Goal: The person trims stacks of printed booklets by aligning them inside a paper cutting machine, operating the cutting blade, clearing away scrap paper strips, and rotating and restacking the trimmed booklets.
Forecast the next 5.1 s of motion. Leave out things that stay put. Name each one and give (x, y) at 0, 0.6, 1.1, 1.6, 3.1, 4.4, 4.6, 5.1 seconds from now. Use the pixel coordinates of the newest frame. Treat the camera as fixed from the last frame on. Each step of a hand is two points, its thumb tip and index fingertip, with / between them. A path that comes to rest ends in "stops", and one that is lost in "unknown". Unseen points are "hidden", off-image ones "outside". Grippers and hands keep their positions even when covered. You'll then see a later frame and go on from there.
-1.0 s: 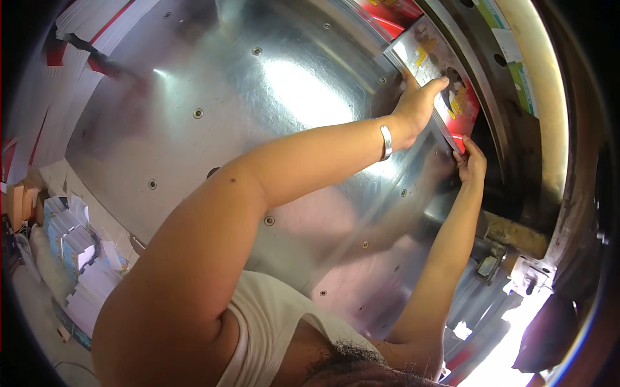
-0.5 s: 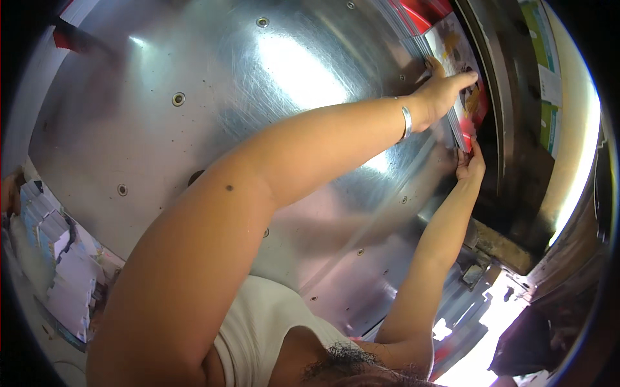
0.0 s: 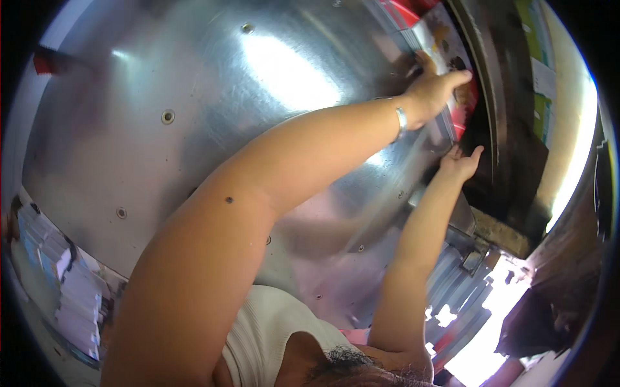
stack of red and white booklets: (448, 70) (462, 83) (469, 89) (470, 91) (459, 100) hidden hidden (457, 92)
stack of red and white booklets: (405, 10) (405, 10) outside outside outside outside outside outside
left hand: (466, 74)/(446, 61) outside outside outside outside outside outside outside
right hand: (484, 145)/(468, 143) (471, 126)/(449, 100) (470, 116)/(445, 98) (463, 115)/(445, 94) (467, 112)/(447, 94) unknown

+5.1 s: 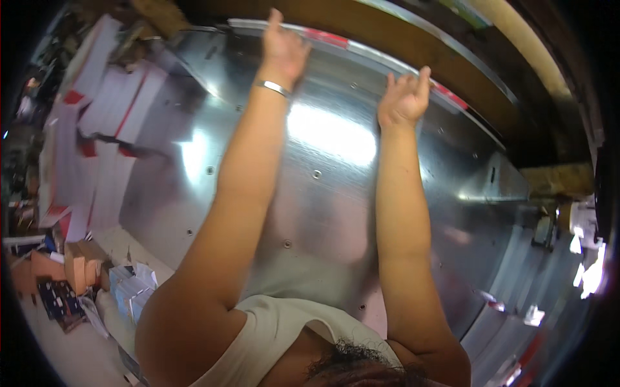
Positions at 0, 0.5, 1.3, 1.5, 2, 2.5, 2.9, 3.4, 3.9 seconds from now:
stack of red and white booklets: (409, 70) (417, 83) stops
left hand: (275, 11)/(286, 28) (302, 276)/(294, 224) (175, 249)/(170, 218) (183, 252)/(172, 219) (180, 251)/(172, 221) (180, 251)/(172, 221) (180, 252)/(172, 221) (179, 252)/(170, 222) (275, 264)/(276, 222)
right hand: (428, 72)/(423, 66) (419, 79)/(432, 80) (363, 338)/(383, 314) (366, 339)/(385, 315) (365, 339)/(381, 316) (364, 338)/(380, 317) (365, 338)/(381, 317) (366, 337)/(381, 317) (357, 324)/(396, 298)

